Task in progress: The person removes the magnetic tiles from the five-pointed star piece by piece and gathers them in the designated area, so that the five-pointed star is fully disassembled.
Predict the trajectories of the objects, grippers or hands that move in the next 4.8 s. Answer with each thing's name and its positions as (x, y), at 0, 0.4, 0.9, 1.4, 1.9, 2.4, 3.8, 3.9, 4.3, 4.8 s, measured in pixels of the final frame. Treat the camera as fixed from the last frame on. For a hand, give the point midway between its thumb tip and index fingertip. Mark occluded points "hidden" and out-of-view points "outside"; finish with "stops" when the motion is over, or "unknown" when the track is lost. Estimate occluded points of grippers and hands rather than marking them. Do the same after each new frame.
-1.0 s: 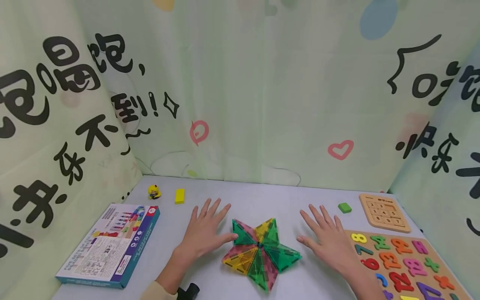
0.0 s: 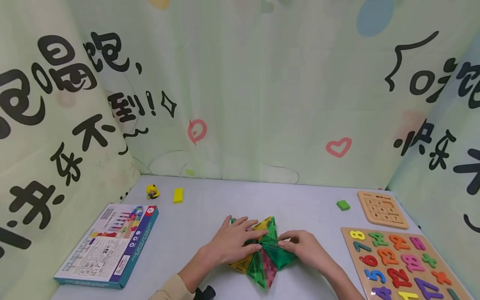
green right-triangle magnetic tile: (275, 246) (276, 243) (275, 237) (288, 219) (287, 199) stops
green right-triangle magnetic tile: (279, 257) (279, 257) (279, 257) (279, 257) (279, 257) (279, 257) (286, 228) (287, 221) (289, 210) (293, 208)
right hand: (283, 239) (286, 237) (288, 233) (301, 216) (300, 197) (294, 210) (302, 222) (304, 216) (303, 206) (284, 239)

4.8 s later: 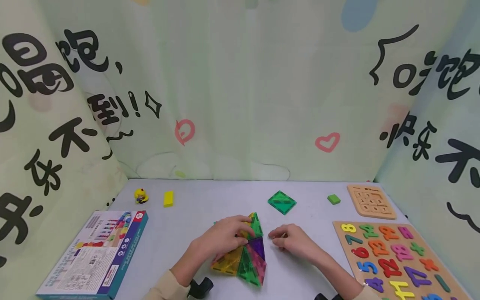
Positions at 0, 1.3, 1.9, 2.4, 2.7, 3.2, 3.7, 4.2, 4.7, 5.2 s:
purple triangle magnetic tile: (258, 246) (273, 242) (285, 228) stops
green right-triangle magnetic tile: (257, 225) (257, 225) (257, 225) (252, 228) (251, 226) (260, 215) (249, 195) stops
yellow right-triangle magnetic tile: (247, 223) (247, 223) (247, 223) (247, 223) (247, 223) (247, 223) (247, 223) (247, 223) (234, 229) (235, 229)
left hand: (258, 238) (262, 234) (259, 224) (256, 226) (253, 227) (253, 226) (252, 226) (252, 226) (249, 228) (247, 230)
right hand: (277, 236) (280, 233) (294, 219) (261, 222) (261, 220) (268, 207) (258, 186) (254, 192) (248, 221) (248, 221)

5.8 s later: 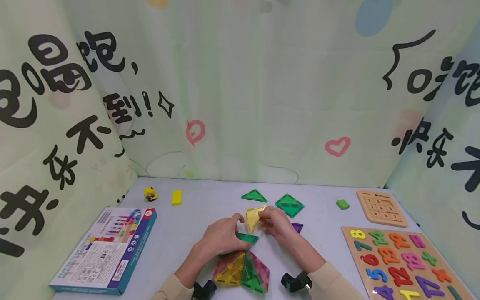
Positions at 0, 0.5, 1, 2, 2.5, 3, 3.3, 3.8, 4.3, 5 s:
pink right-triangle magnetic tile: hidden hidden hidden hidden (231, 238) (230, 232) (230, 231) (224, 198) stops
left hand: (254, 232) (254, 235) (253, 235) (250, 232) (228, 234) (230, 231) (230, 229) (223, 200) (222, 196) (231, 235)
right hand: (265, 213) (264, 204) (259, 214) (264, 224) (261, 225) (243, 240) (241, 244) stops

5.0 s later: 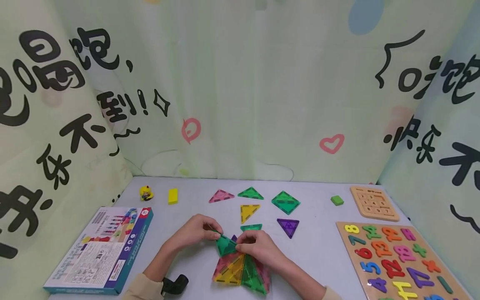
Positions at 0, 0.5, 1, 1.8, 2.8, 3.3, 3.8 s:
green right-triangle magnetic tile: (225, 245) (224, 225) (222, 212) stops
purple triangle magnetic tile: (234, 238) (234, 238) (234, 238) (231, 245) (225, 231) stops
left hand: (228, 232) (223, 216) (220, 205) (236, 234) (224, 227) (237, 252) (235, 250)
right hand: (242, 242) (243, 244) (243, 245) (243, 244) (249, 251) stops

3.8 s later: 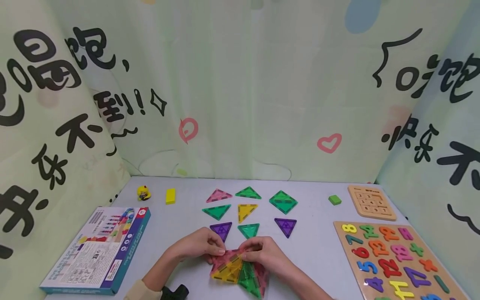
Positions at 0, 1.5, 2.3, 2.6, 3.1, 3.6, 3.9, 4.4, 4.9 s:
pink right-triangle magnetic tile: (221, 260) (185, 213) stops
yellow right-triangle magnetic tile: (229, 272) (229, 272) (229, 272) (230, 267) (225, 267) (223, 268) (219, 264) (195, 232) (192, 230)
left hand: (232, 249) (192, 203) (235, 244) (237, 254) (228, 254) (227, 255) (223, 249) (199, 224) (200, 224)

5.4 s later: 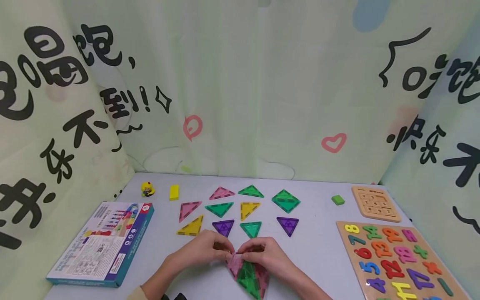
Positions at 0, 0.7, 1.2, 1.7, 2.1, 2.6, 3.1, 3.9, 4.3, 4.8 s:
pink equilateral magnetic tile: (235, 264) (228, 254) (206, 247) stops
pink right-triangle magnetic tile: (263, 278) (263, 278) (266, 277) (267, 277) (270, 277) (307, 238) (307, 216) (314, 218) stops
green right-triangle magnetic tile: (248, 280) (248, 280) (248, 280) (248, 280) (255, 279) (256, 281) (257, 281) (259, 279) (279, 265) (308, 235)
left hand: (239, 252) (232, 247) (211, 240) (244, 250) (263, 256) stops
right hand: (246, 249) (251, 251) (259, 255) (261, 257) (265, 255) (299, 222) (307, 207) (271, 269) (286, 255) (317, 229)

